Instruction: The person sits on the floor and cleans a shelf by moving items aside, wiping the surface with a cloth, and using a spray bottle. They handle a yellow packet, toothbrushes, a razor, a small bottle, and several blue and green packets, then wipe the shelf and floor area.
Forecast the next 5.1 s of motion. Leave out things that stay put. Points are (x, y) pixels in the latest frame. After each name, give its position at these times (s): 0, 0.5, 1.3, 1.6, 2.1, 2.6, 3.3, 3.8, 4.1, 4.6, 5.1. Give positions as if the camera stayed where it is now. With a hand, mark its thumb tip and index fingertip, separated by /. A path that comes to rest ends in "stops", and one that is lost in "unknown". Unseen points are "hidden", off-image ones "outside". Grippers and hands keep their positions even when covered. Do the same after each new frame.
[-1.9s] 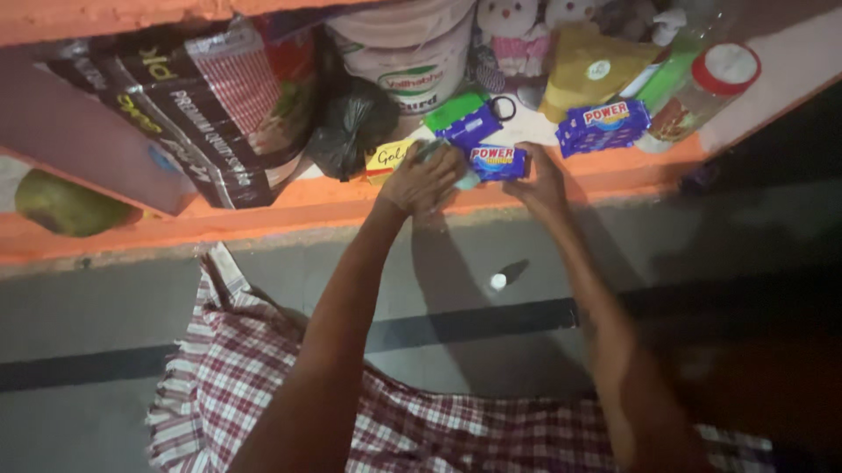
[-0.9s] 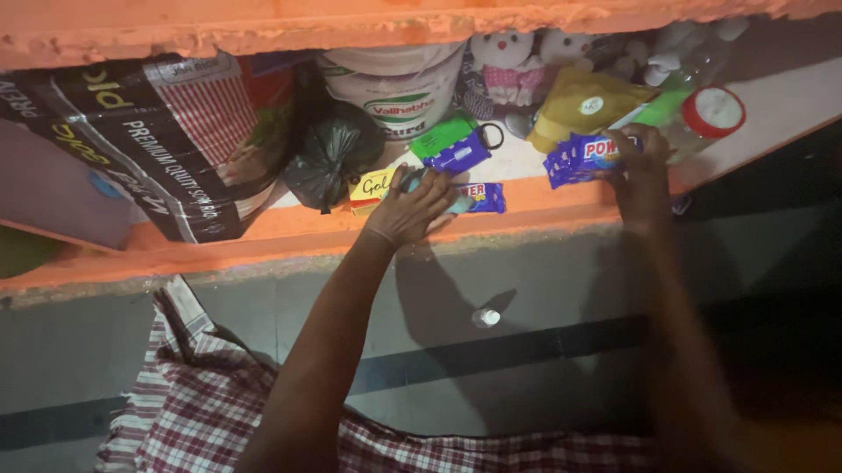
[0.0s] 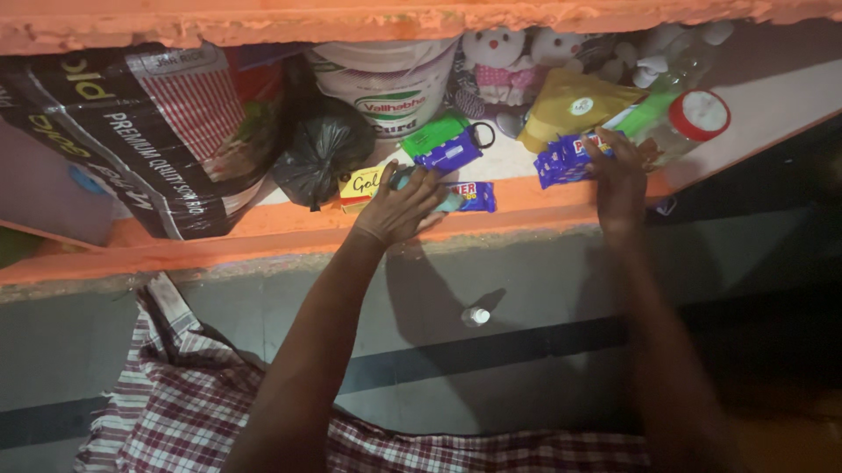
blue Power soap packet: (464, 197) (464, 197) (544, 168) (603, 139) stops
blue Power soap packet: (449, 154) (449, 154) (449, 154) (449, 154) (449, 154) (449, 154) (475, 189) (489, 183) (512, 174) stops
right hand: (593, 166)/(586, 141) (557, 170)/(551, 154) (542, 188)/(550, 146) (589, 167)/(604, 123) (609, 157)/(597, 133) (510, 161)/(498, 147) (478, 205)/(474, 185) (465, 207)/(451, 188) (485, 196)/(480, 178) (440, 164)/(422, 134) (437, 169)/(417, 135)

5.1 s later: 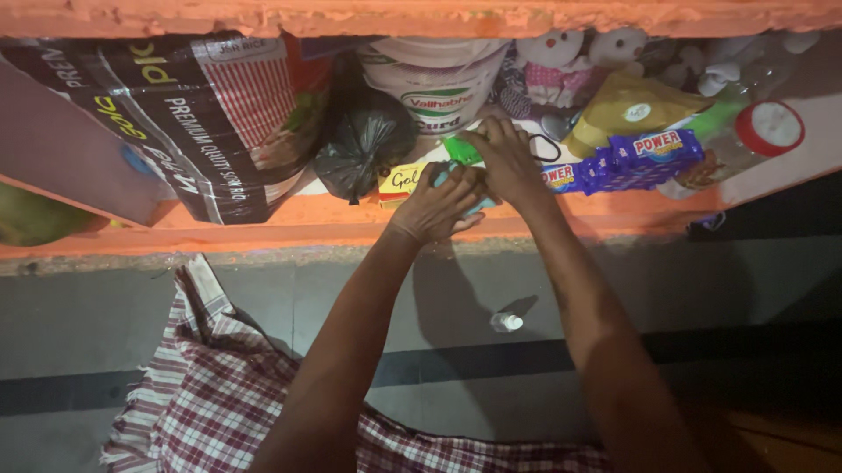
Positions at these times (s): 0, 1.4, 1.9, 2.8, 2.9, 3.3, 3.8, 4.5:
blue Power soap packet: (553, 177) (553, 177) (553, 177) (548, 178) (542, 184) (570, 183) (660, 148) (654, 141)
green Exo packet: (474, 147) (491, 148) (479, 162) stops
right hand: (477, 170)/(460, 135) (502, 159)/(500, 137) (487, 163)/(488, 150) (546, 198)/(545, 166) (539, 204)/(542, 171) (572, 205)/(572, 165) (668, 167)/(661, 132) (667, 161)/(650, 124)

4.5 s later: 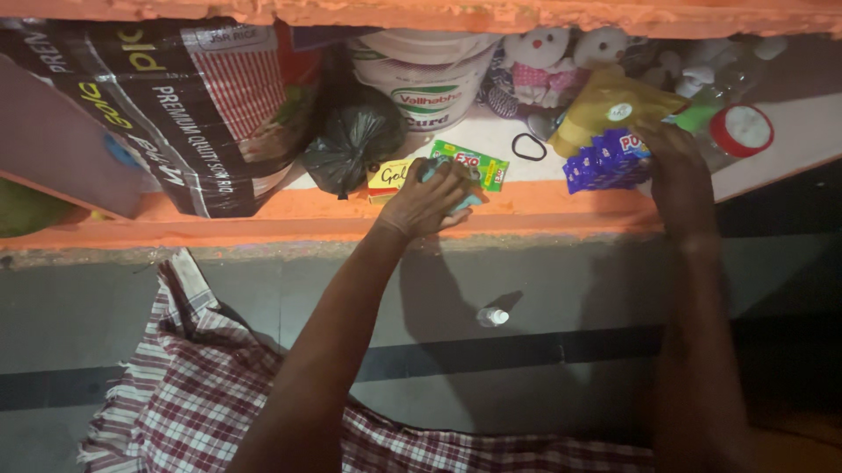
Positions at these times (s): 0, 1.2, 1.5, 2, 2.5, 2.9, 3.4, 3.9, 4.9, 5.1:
green Exo packet: (470, 166) (447, 144) (458, 142) (458, 142) (458, 142) (458, 142) (441, 150) (493, 147) (552, 164) (551, 163)
yellow Gold soap box: (395, 177) (395, 177) (394, 174) (432, 145) (559, 195) (557, 171) stops
left hand: (467, 214)/(461, 183) (463, 215)/(472, 187) (441, 226)/(469, 195) (436, 239)/(476, 200) (465, 210)/(465, 175) (466, 211)/(463, 176) (463, 209)/(455, 177) stops
right hand: (650, 162)/(634, 125) (439, 158)/(430, 133) (419, 182)/(399, 151) (447, 165)/(438, 124) (539, 207)/(571, 180) (530, 185)/(563, 164) (457, 163)/(446, 133) (491, 176)/(501, 141) (531, 175)/(556, 150) (531, 176)/(556, 151)

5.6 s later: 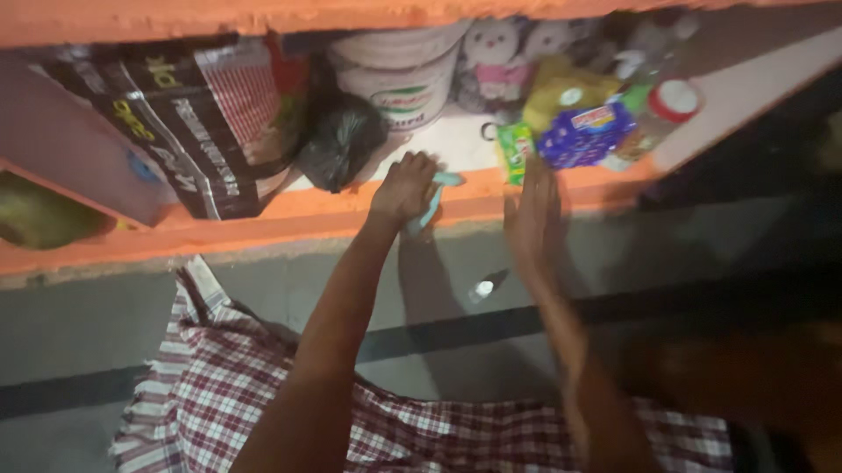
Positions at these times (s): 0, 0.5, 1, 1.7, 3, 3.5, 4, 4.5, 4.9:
light blue cloth: (437, 191) (415, 302) (412, 312) (407, 329) (412, 313) (412, 314) (413, 311) (408, 267) (519, 99)
small clear spray bottle: (482, 290) (479, 277) (467, 282) (477, 293) (481, 295) (478, 298) (482, 294) (507, 279) (701, 203)
left hand: (434, 187)/(437, 163) (408, 300)/(406, 291) (412, 310)/(402, 302) (406, 306)/(406, 304) (402, 303)/(394, 284) (402, 303)/(397, 293) (402, 303)/(397, 293) (407, 282)/(419, 270) (481, 139)/(515, 114)
right hand: (507, 204)/(529, 166) (463, 300)/(485, 264) (459, 302)/(460, 282) (469, 291)/(468, 292) (468, 299)/(466, 293) (467, 305)/(464, 295) (473, 301)/(469, 291) (504, 288)/(508, 252) (685, 226)/(735, 172)

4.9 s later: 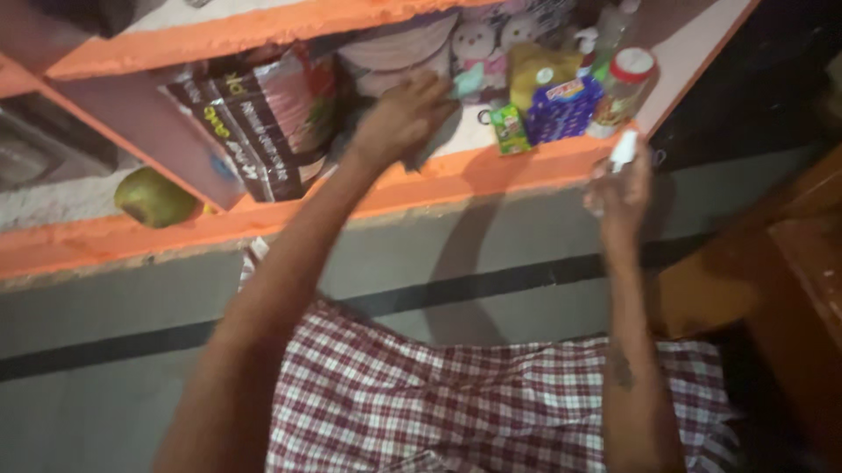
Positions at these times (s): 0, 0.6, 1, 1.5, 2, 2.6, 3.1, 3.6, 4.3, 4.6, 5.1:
light blue cloth: (454, 95) (434, 32) (431, 35) (432, 35) (434, 36) (429, 34) (432, 32) (443, 19) (443, 6) (452, 3) (545, 54)
small clear spray bottle: (618, 163) (680, 184) (667, 184) (701, 194) (704, 196) (624, 190) (652, 188) (729, 156) (652, 197) (696, 182) (574, 230)
left hand: (433, 125)/(453, 105) (428, 23)/outside (429, 10)/outside (430, 9)/outside (431, 15)/outside (427, 8)/outside (429, 10)/outside (442, 23)/outside (445, 27)/outside (447, 21)/outside (523, 80)/(534, 56)
right hand: (597, 178)/(629, 133) (663, 182)/(698, 148) (655, 183)/(686, 154) (683, 191)/(729, 168) (689, 194)/(731, 168) (616, 187)/(641, 159) (639, 190)/(670, 156) (700, 154)/(754, 133) (639, 194)/(679, 167) (673, 189)/(711, 158) (560, 220)/(568, 222)

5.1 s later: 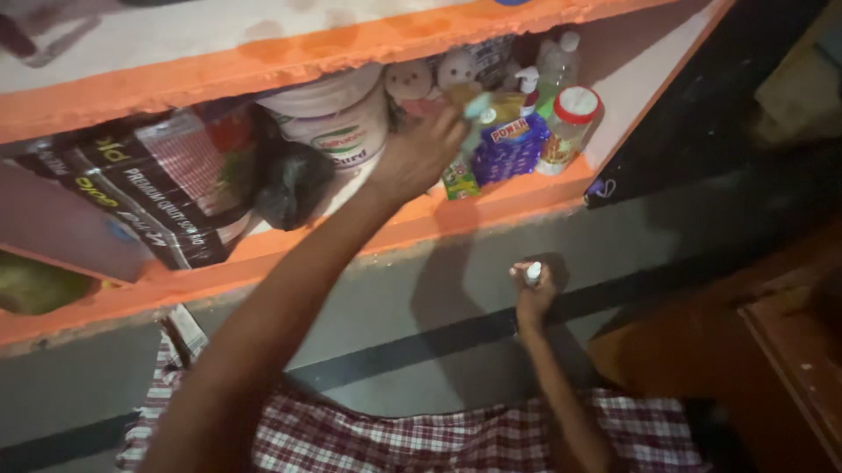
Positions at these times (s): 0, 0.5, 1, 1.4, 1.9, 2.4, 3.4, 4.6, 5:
light blue cloth: (471, 116) (533, 146) (527, 132) (515, 138) (498, 143) (520, 156) (400, 176) (468, 149) (427, 170)
small clear spray bottle: (531, 276) (525, 280) (524, 279) (524, 278) (522, 274) (522, 275) (517, 281) (508, 285) (510, 287)
blue Power soap packet: (509, 130) (509, 130) (509, 130) (492, 137) (474, 140) (433, 167) (420, 166) (506, 135) (502, 138)
left hand: (451, 145)/(460, 119) (512, 151)/(531, 113) (523, 152)/(533, 119) (507, 155)/(522, 125) (488, 162)/(506, 134) (510, 158)/(521, 133) (432, 187)/(415, 156) (507, 157)/(513, 124) (423, 161)/(415, 141)
right hand: (516, 266)/(525, 267) (512, 271)/(515, 272) (506, 273)/(514, 273) (503, 275)/(513, 275) (503, 274)/(511, 274) (504, 274)/(512, 274) (503, 276)/(514, 277) (498, 279)/(510, 276) (499, 281)/(510, 280)

